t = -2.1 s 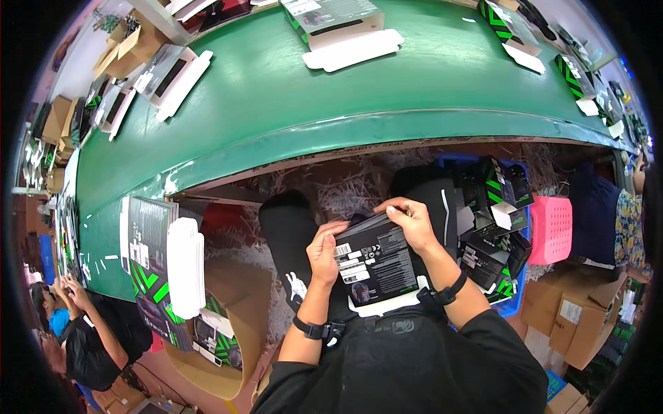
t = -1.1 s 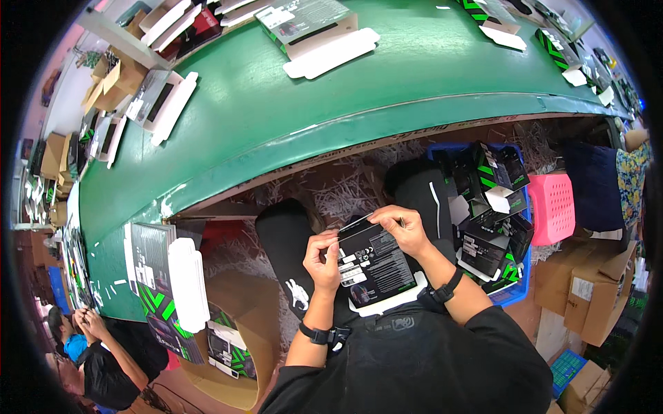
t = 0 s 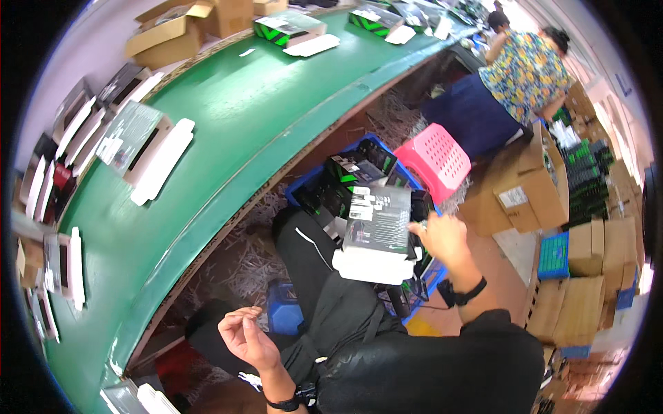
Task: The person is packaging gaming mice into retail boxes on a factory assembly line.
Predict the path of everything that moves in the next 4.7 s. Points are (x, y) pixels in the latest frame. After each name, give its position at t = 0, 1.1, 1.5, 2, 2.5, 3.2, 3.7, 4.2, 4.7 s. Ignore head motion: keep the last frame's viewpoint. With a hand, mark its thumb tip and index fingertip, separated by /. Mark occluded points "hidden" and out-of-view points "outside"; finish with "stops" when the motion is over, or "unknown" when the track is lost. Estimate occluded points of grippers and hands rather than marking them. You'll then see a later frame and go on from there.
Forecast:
black and green mouse box: (376, 228) (345, 233) stops
black and green mouse box: (133, 402) outside outside (226, 395) (257, 385) (235, 373) (212, 413) (231, 409) (249, 395)
left hand: (245, 322)/(239, 321) outside unknown
right hand: (405, 224)/(425, 215) (291, 340)/(291, 322) (290, 329)/(292, 316) (291, 336)/(285, 330) (276, 326)/(275, 318) (279, 314)/(284, 294) (218, 335)/(218, 324) (194, 346)/(193, 334) (214, 366)/(214, 349)

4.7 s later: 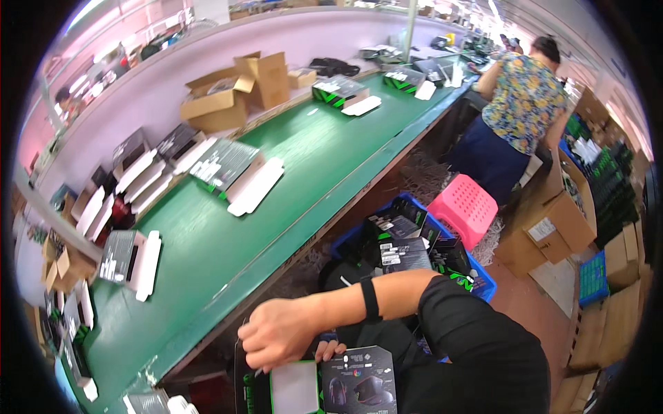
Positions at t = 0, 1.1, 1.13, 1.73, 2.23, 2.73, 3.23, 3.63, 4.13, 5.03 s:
black and green mouse box: (295, 385) (263, 395) (265, 397) (273, 397) (263, 392) (291, 361) (313, 359) (308, 347) (292, 357) (310, 357)
white tape backing strips: hidden (261, 321) (257, 322) (267, 325) (273, 331) (319, 286) hidden hidden hidden hidden
left hand: (338, 275)/(345, 277) (282, 361)/(290, 362) (292, 365)/(299, 366) (308, 367)/(312, 367) (286, 374)/(293, 374) (247, 367)/(246, 357) (275, 359)/(271, 349) (343, 363)/(274, 356) (291, 370)/(283, 364) (301, 377)/(291, 364)
right hand: (265, 368)/(269, 351) (271, 317)/(273, 308) (265, 319)/(268, 310) (274, 329)/(273, 314) (290, 334)/(293, 327) (331, 284)/(319, 281) (311, 345)/(315, 319) (305, 332)/(328, 320) (314, 300)/(313, 290) (323, 340)/(318, 314)

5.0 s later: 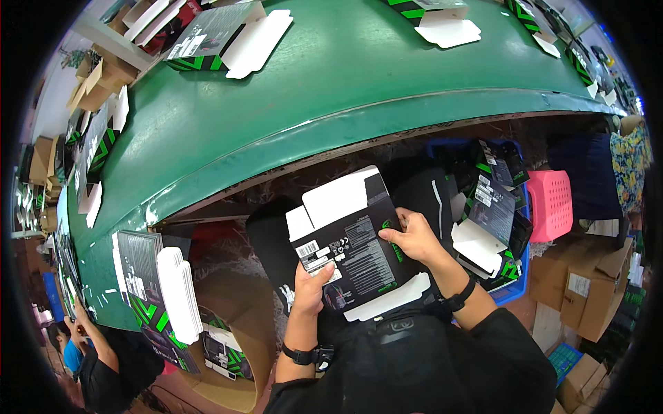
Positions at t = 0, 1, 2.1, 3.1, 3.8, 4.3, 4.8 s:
black and green mouse box: (354, 248) (363, 264) (370, 269) (362, 270) (508, 259) (515, 265) (515, 265)
left hand: (334, 268)/(330, 246) (320, 237)/(301, 218) (335, 252)/(334, 245) (300, 251)/(290, 240) (309, 251)/(307, 249) (179, 313)/(151, 316) (160, 309)/(134, 317)
right hand: (379, 238)/(386, 204) (376, 219)/(381, 188) (380, 217)/(371, 220) (391, 272)/(393, 218) (522, 239)/(535, 229) (378, 251)/(383, 246) (360, 267)/(365, 259)

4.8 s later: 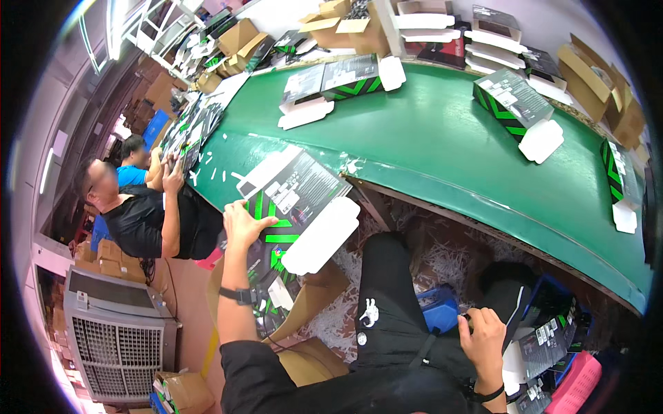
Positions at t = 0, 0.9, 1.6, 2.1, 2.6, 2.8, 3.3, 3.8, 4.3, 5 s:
black and green mouse box: (290, 205) (454, 349) (465, 334) (410, 292) (423, 301) (426, 303) (414, 293) (414, 293) (412, 300) (420, 294)
white tape backing strips: hidden (469, 319) (481, 297) (488, 280) (492, 276) (493, 275) (496, 273) (492, 269) (491, 277) (492, 281)
left hand: (273, 220)/(241, 202) (461, 331)/(474, 323) (458, 302)/(467, 295) (437, 309)/(430, 312) (460, 319)/(449, 322) (462, 316)/(450, 323) (453, 310)/(444, 316) (456, 320)/(444, 319) (455, 320)/(445, 324) (457, 322)/(448, 325)
right hand: (461, 319)/(469, 316) (486, 323)/(496, 320) (490, 336)/(506, 332) (493, 290)/(505, 289) (485, 271)/(501, 270) (482, 278)/(499, 281) (494, 282)/(504, 284) (492, 278)/(502, 277) (489, 289)/(504, 286) (490, 293)/(501, 291)

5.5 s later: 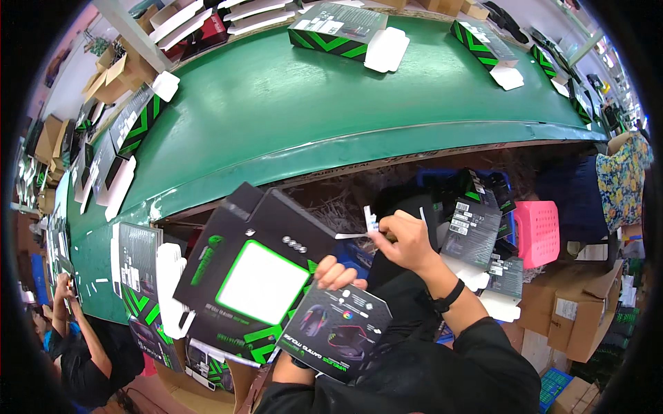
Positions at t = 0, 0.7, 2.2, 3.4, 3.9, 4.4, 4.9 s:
black and green mouse box: (257, 279) (346, 283) (327, 227) (327, 256) (346, 277) (343, 279) (342, 283)
white tape backing strips: (368, 223) (400, 223) hidden hidden hidden hidden hidden
left hand: (323, 272)/(315, 279) (299, 260)/(307, 253) (308, 257)/(294, 244) (309, 273)/(291, 243) (310, 264)/(305, 259) (304, 252)/(298, 248) (298, 261)/(305, 253)
right hand: (369, 240)/(382, 235) (408, 230)/(420, 219) (359, 234)/(351, 224) (350, 253)/(354, 205) (354, 245)/(355, 241) (351, 229)/(350, 222) (345, 234)/(341, 232)

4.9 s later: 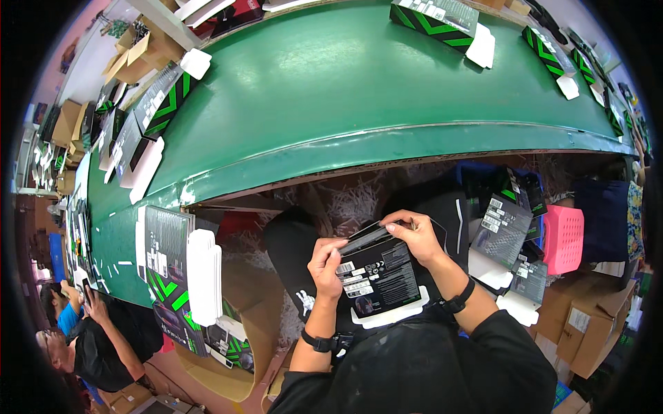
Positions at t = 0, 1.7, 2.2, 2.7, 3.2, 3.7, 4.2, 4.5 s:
black and green mouse box: (379, 275) (417, 284) (533, 253) (531, 252) (529, 250) stops
left hand: (338, 250)/(345, 242) (357, 296)/(350, 262) (356, 261)/(354, 255) (334, 278)/(331, 274) (179, 289)/(157, 281) (156, 290)/(141, 285) (155, 287)/(140, 286) (150, 288)/(136, 286)
right hand: (388, 226)/(383, 223) (462, 310)/(474, 262) (536, 259)/(545, 245) (465, 239)/(475, 223) (389, 261)/(399, 236) (442, 223)/(455, 213) (432, 234)/(439, 220) (418, 226)/(430, 213)

